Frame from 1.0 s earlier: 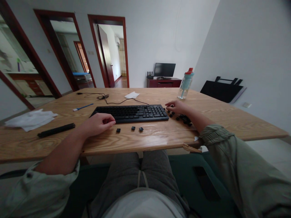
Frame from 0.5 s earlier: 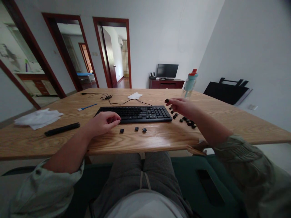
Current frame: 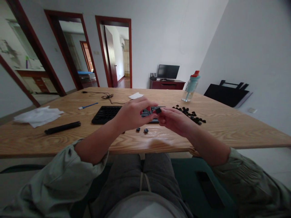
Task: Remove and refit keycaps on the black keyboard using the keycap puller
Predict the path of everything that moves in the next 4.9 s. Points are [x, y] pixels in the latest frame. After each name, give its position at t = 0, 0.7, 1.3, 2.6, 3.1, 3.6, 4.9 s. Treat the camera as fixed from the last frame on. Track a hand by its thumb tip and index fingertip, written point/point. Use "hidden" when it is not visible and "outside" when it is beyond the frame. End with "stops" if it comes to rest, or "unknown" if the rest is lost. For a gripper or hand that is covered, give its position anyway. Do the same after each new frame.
black keycap: [158, 111] [128, 125] [129, 131] stops
black keycap: hidden hidden hidden [176, 108] [168, 101] [155, 105] [152, 130]
left hand: [154, 114]/[157, 107] [127, 129]/[129, 126] [132, 126]/[132, 120] [115, 98]/[114, 98] [121, 100]/[121, 100] [156, 108]/[159, 102] [153, 121]/[153, 121]
right hand: [160, 109]/[157, 114] [174, 104]/[172, 102] [169, 106]/[168, 106] [178, 110]/[177, 109] [167, 101]/[166, 104] [157, 103]/[153, 107] [174, 111]/[175, 111]

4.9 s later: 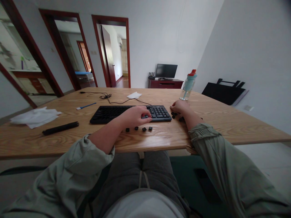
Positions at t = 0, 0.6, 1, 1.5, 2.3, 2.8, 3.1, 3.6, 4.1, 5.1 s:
left hand: [151, 120]/[151, 120] [154, 110]/[156, 101] [154, 110]/[157, 104] [150, 109]/[153, 105] [127, 95]/[128, 93] [104, 96]/[105, 96] [106, 97]/[106, 98] stops
right hand: [172, 110]/[173, 110] [159, 102]/[157, 107] [160, 104]/[159, 107] [170, 109]/[171, 111] [173, 111]/[174, 109] [169, 101]/[166, 103] [170, 103]/[167, 104] [179, 107]/[177, 106] [178, 111]/[179, 111] [173, 101]/[171, 105]

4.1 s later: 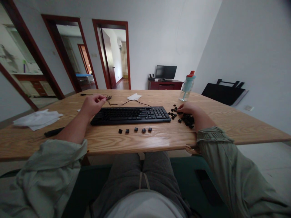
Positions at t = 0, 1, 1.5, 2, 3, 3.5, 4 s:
right hand: [177, 111]/[178, 112] [172, 102]/[170, 106] [168, 110]/[170, 112] [178, 106]/[178, 106] [172, 101]/[170, 101] [174, 103]/[172, 104] [176, 108]/[174, 107]

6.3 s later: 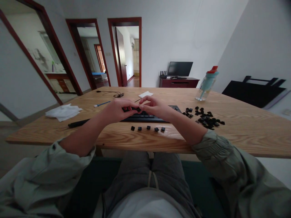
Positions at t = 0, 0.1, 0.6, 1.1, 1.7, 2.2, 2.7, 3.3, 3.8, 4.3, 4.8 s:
black keycap: [139, 110] [138, 111] [111, 112] [112, 116] hidden hidden hidden hidden hidden hidden hidden
left hand: [137, 112]/[142, 109] [137, 113]/[140, 111] [113, 112]/[113, 110] [113, 116]/[114, 116] [113, 117]/[115, 115] [113, 117]/[115, 116] [114, 118]/[116, 117] [109, 117]/[114, 113] [112, 119]/[114, 117] [114, 121]/[113, 116] [114, 121]/[112, 117]
right hand: [138, 107]/[140, 105] [138, 108]/[140, 106] [149, 102]/[151, 103] [149, 107]/[150, 108] [149, 109]/[151, 111] [150, 109]/[152, 112] [150, 110]/[151, 113] [151, 109]/[153, 111] [152, 109]/[153, 112] [153, 108]/[154, 110] [156, 107]/[155, 108]

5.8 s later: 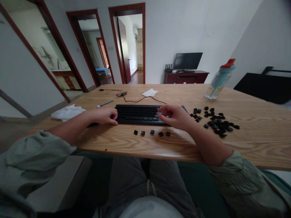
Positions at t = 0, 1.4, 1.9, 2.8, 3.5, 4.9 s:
long black keycap puller: [93, 124] [95, 127] [91, 128] [124, 102] [124, 108] [125, 109]
left hand: [116, 124]/[113, 122] [101, 128]/[103, 124] [92, 130]/[95, 126] [117, 114]/[119, 109] [115, 119]/[117, 116] [113, 118]/[111, 116]
right hand: [158, 117]/[158, 115] [167, 108]/[168, 109] [165, 105]/[167, 106] [119, 101]/[121, 106] [118, 107]/[124, 111] [118, 105]/[121, 111]

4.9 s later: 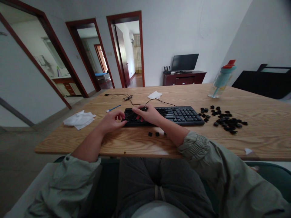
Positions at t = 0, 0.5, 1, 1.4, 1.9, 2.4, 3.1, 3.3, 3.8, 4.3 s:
long black keycap puller: [140, 111] [139, 111] [140, 111] [140, 112] [139, 112] [139, 120] [129, 107] [125, 106] [128, 108] [126, 108]
left hand: [126, 121]/[124, 119] [126, 121]/[127, 120] [126, 122]/[129, 123] [125, 121]/[129, 122] [126, 121]/[130, 123] [127, 123]/[129, 126] [130, 115]/[128, 114] [127, 113]/[125, 112] [129, 114]/[129, 112] [129, 114]/[128, 112]
right hand: [132, 108]/[134, 114] [140, 101]/[138, 110] [136, 112]/[138, 115] [136, 114]/[136, 115] [135, 114]/[136, 116] [138, 124]/[136, 121] [133, 116]/[130, 111] [132, 120]/[131, 119] stops

